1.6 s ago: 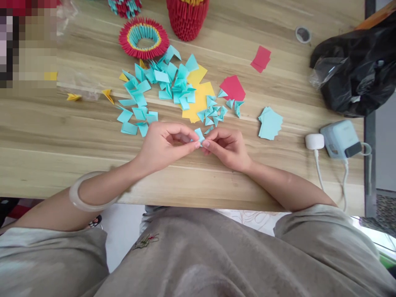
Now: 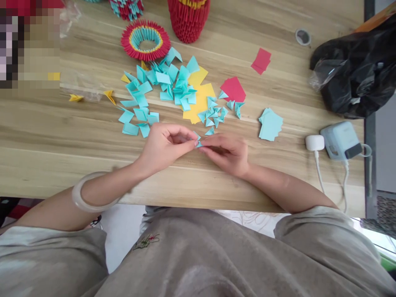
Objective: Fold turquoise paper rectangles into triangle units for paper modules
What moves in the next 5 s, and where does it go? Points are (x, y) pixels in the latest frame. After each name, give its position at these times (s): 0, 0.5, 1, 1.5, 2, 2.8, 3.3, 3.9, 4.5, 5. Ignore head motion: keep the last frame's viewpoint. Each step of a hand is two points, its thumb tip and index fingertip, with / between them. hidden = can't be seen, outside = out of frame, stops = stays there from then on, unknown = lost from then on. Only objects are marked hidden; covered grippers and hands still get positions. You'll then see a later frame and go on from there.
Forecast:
left hand: (200, 142)/(199, 140) (200, 143)/(200, 139) (197, 139)/(198, 137) (198, 140)/(198, 136) (200, 143)/(201, 138) (199, 141)/(196, 132) (200, 145)/(199, 144) (198, 141)/(202, 140) (196, 139)/(201, 138) (197, 141)/(203, 141)
right hand: (201, 150)/(198, 148) (203, 154)/(194, 152) (202, 151)/(197, 147) (205, 152)/(199, 155) (201, 147)/(204, 156) (204, 143)/(202, 150) (203, 143)/(205, 142) (203, 146)/(204, 141) (204, 144)/(202, 139) (205, 140)/(207, 133)

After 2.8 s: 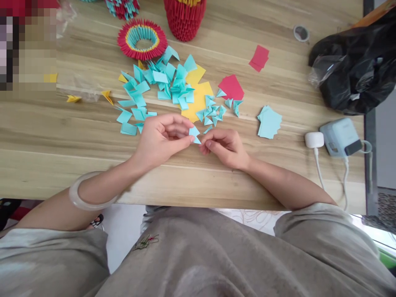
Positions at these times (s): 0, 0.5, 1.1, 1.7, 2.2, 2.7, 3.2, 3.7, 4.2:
small folded turquoise paper: (195, 134) (198, 143) (197, 142) (196, 140) (197, 142) stops
left hand: (197, 140)/(194, 131) (198, 144)/(197, 143) (196, 140)/(200, 139) (194, 139)/(199, 137) (195, 141)/(201, 141) (197, 143)/(203, 143) (195, 146)/(204, 148) (194, 143)/(202, 143) (196, 143)/(202, 145)
right hand: (202, 142)/(200, 149) (201, 142)/(203, 141) (201, 145)/(202, 141) (202, 144)/(199, 138) (203, 139)/(205, 132) (202, 144)/(206, 134) (202, 149)/(209, 136) (201, 146)/(209, 135) (201, 147)/(203, 137)

